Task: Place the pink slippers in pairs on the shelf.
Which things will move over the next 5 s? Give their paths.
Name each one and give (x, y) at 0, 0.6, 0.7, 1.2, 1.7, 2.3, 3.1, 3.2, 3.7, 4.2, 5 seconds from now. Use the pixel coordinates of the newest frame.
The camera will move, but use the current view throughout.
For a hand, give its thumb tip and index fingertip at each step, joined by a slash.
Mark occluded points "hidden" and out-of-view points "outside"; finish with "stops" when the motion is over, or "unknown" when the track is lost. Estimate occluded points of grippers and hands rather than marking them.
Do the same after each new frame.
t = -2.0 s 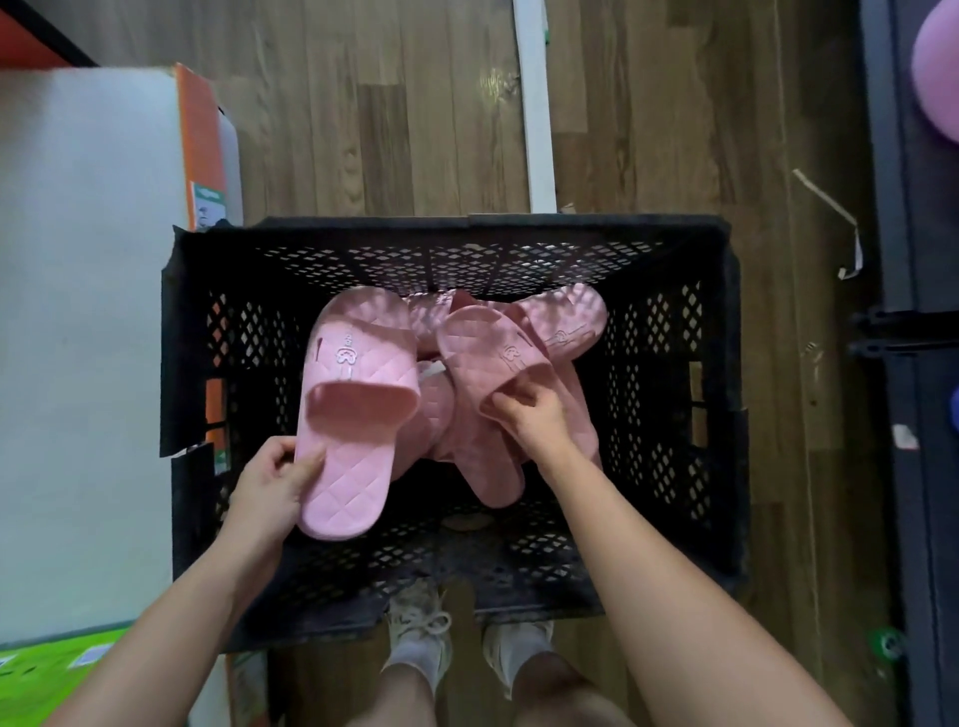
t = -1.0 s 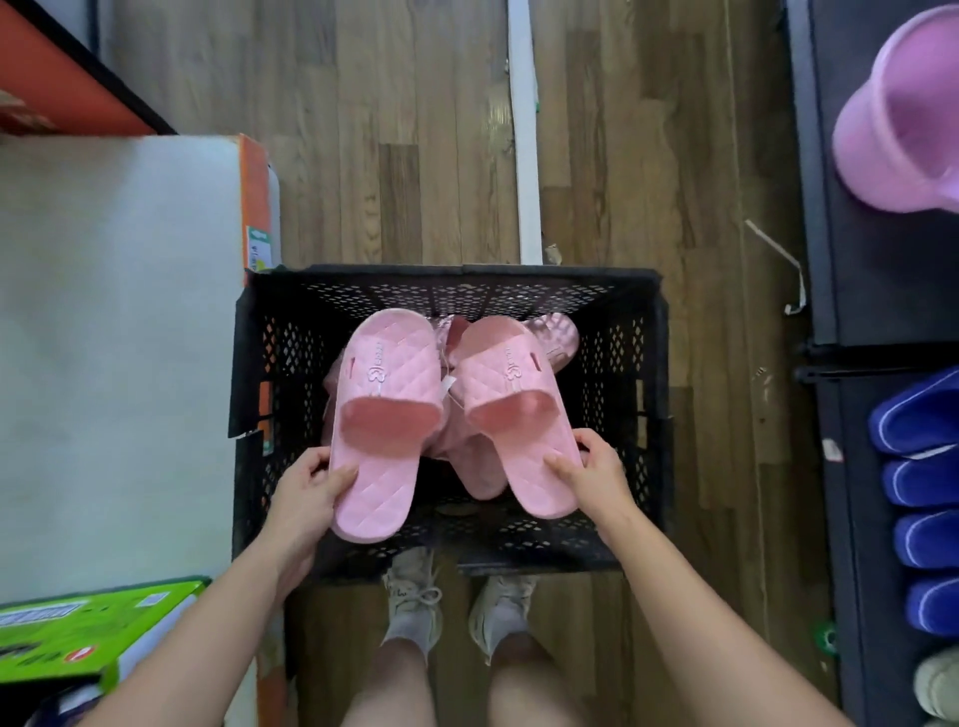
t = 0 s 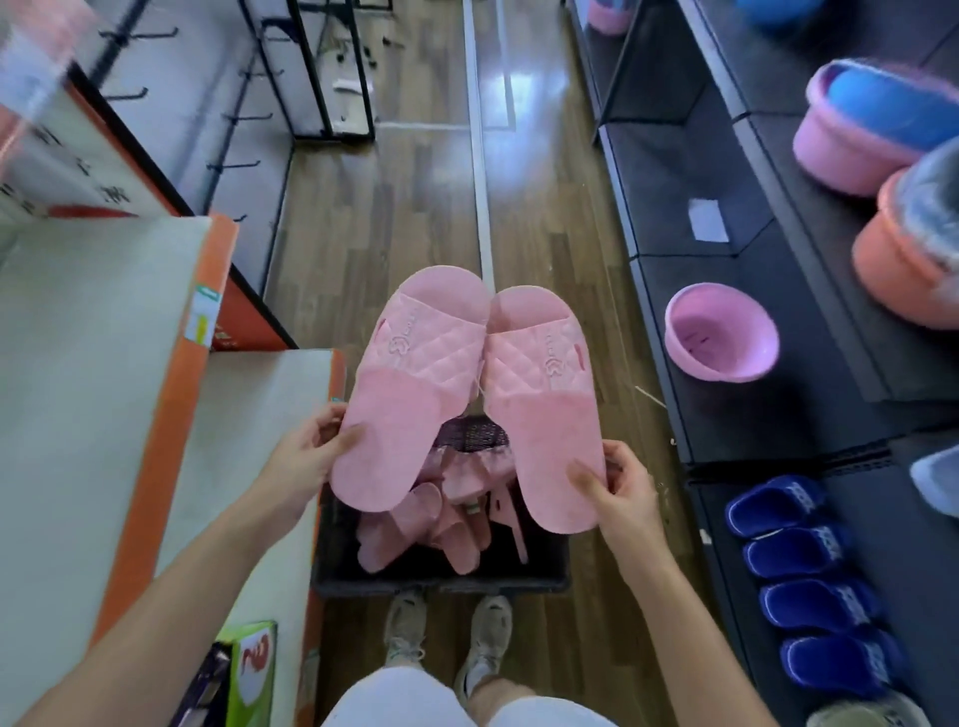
pink quilted slipper: (411, 387) (517, 275) (566, 273) outside hidden hidden outside outside outside stops
pink quilted slipper: (542, 408) (701, 382) (759, 407) outside hidden hidden outside outside outside outside outside
left hand: (375, 423)/(370, 413) (435, 320)/(455, 302) (477, 321)/(492, 302) outside unknown
right hand: (562, 460)/(576, 447) (696, 485)/(730, 470) (745, 526)/(784, 512) outside unknown

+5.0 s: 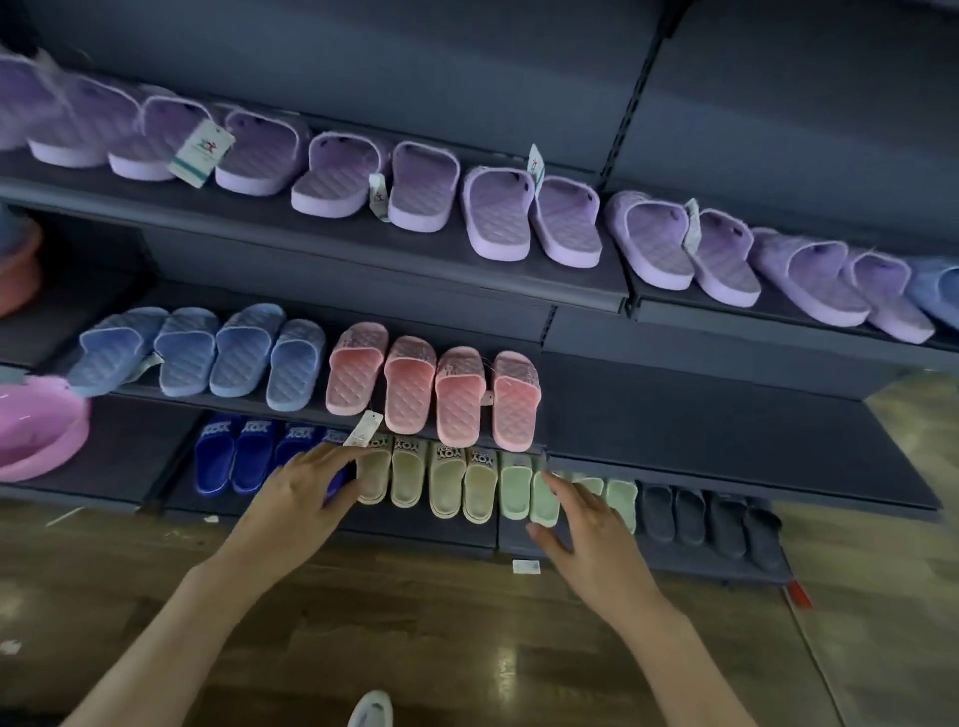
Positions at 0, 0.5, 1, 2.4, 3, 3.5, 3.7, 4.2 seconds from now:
left hand: (363, 483)/(373, 447) (194, 718)/(195, 650) outside outside outside outside outside outside
right hand: (525, 514)/(538, 459) (461, 662)/(454, 566) outside outside outside outside outside outside

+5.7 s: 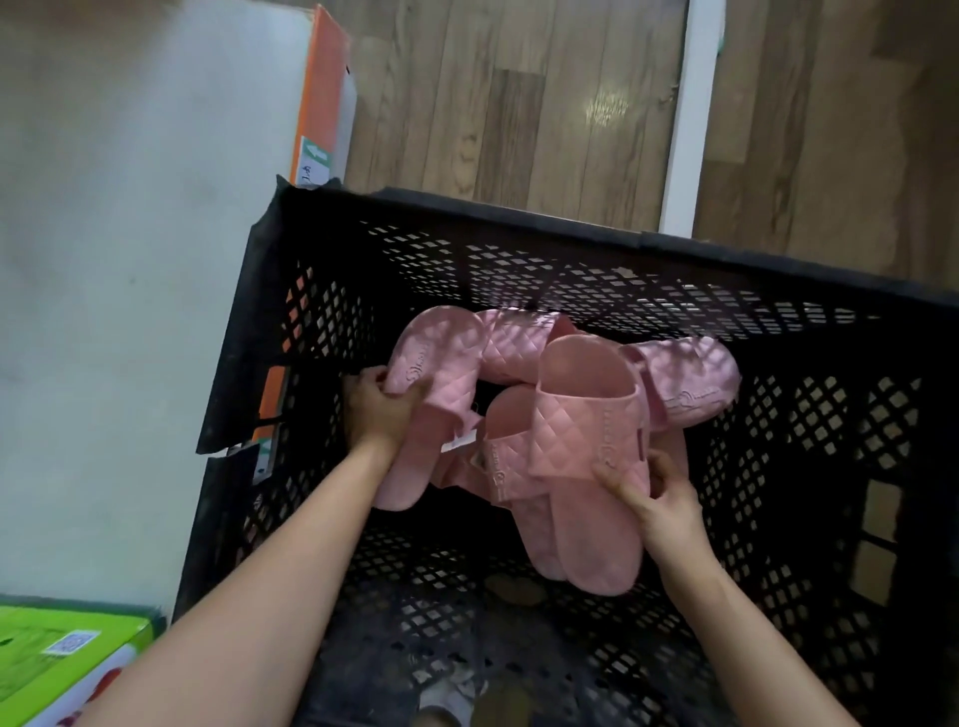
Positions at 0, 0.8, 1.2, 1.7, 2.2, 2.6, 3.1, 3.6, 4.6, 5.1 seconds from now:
pink quilted slipper: (429, 399) (456, 504) outside hidden hidden hidden hidden hidden hidden hidden
pink quilted slipper: (590, 459) (679, 535) hidden hidden hidden hidden hidden hidden hidden hidden
left hand: (432, 375)/(395, 375) (458, 500)/(423, 459) unknown
right hand: (587, 467)/(610, 453) (689, 532)/(710, 516) unknown

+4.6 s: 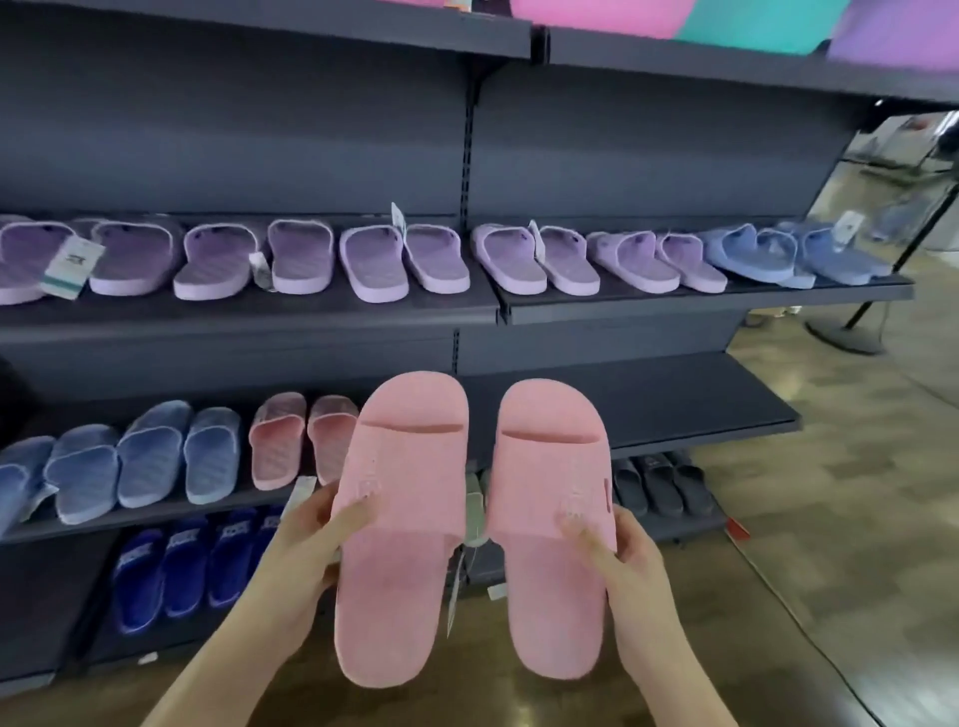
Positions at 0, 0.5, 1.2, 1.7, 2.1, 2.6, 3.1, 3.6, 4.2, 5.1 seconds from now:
pink quilted slipper: (400, 525) (478, 420) (509, 435) (496, 420) (496, 419) (496, 419) (496, 419) (496, 419) (496, 419) hidden
pink quilted slipper: (551, 525) (567, 423) (567, 428) (541, 411) (541, 413) (541, 413) (541, 413) (541, 413) (541, 413) hidden
left hand: (396, 487)/(375, 469) (471, 389)/(467, 401) (505, 409)/(500, 424) (486, 391)/(479, 404) (487, 405)/(478, 397) (455, 413)/(449, 391) (407, 458)/(396, 435) (398, 598)/(373, 544) outside unknown
right hand: (570, 529)/(566, 504) (576, 415)/(581, 423) (569, 410)/(576, 421) (544, 393)/(546, 405) (550, 406)/(563, 396) (559, 425)/(564, 406) (535, 442)/(535, 405) (526, 509)/(507, 460) outside/(298, 679) outside

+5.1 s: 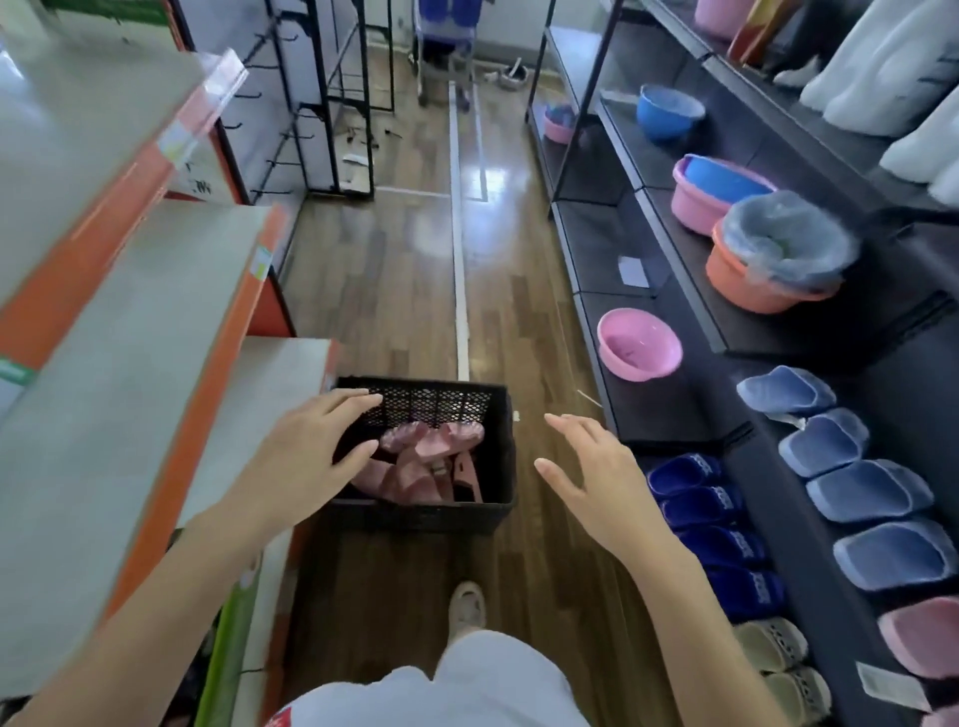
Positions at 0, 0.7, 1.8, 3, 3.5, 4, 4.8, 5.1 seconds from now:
pink quilted slipper: (415, 480) (415, 480) (415, 480) (415, 480) (418, 482) (417, 501) (413, 471) (399, 445)
pink quilted slipper: (450, 439) (450, 439) (450, 439) (453, 457) (473, 436) (462, 440) (460, 430) (464, 408)
left hand: (377, 439)/(380, 400) (388, 307)/(375, 298) (407, 380)/(409, 373) (411, 438)/(412, 432) (409, 460)/(407, 456) (408, 469)/(408, 474) (410, 451)/(404, 447) (400, 420)/(391, 416)
right hand: (535, 455)/(542, 407) (509, 341)/(505, 315) (475, 398)/(477, 393) (462, 452)/(475, 449) (476, 437)/(493, 420) (465, 442)/(479, 424) (463, 435)/(471, 414) (469, 415)/(478, 393)

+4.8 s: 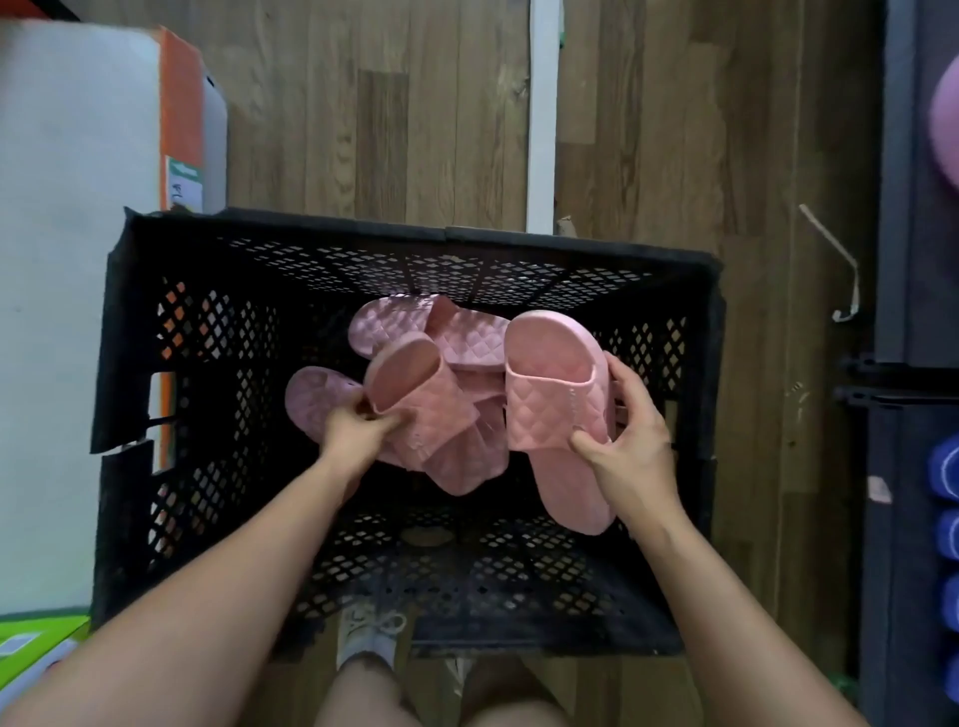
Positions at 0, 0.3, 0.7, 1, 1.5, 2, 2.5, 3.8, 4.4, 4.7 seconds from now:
pink quilted slipper: (426, 411) (381, 408) (282, 334) hidden hidden hidden hidden hidden hidden hidden
pink quilted slipper: (560, 418) (629, 453) hidden hidden hidden hidden hidden hidden hidden hidden
left hand: (413, 413)/(397, 404) (362, 414)/(332, 388) (53, 334)/outside unknown
right hand: (569, 434)/(597, 356) (638, 471)/(680, 360) unknown

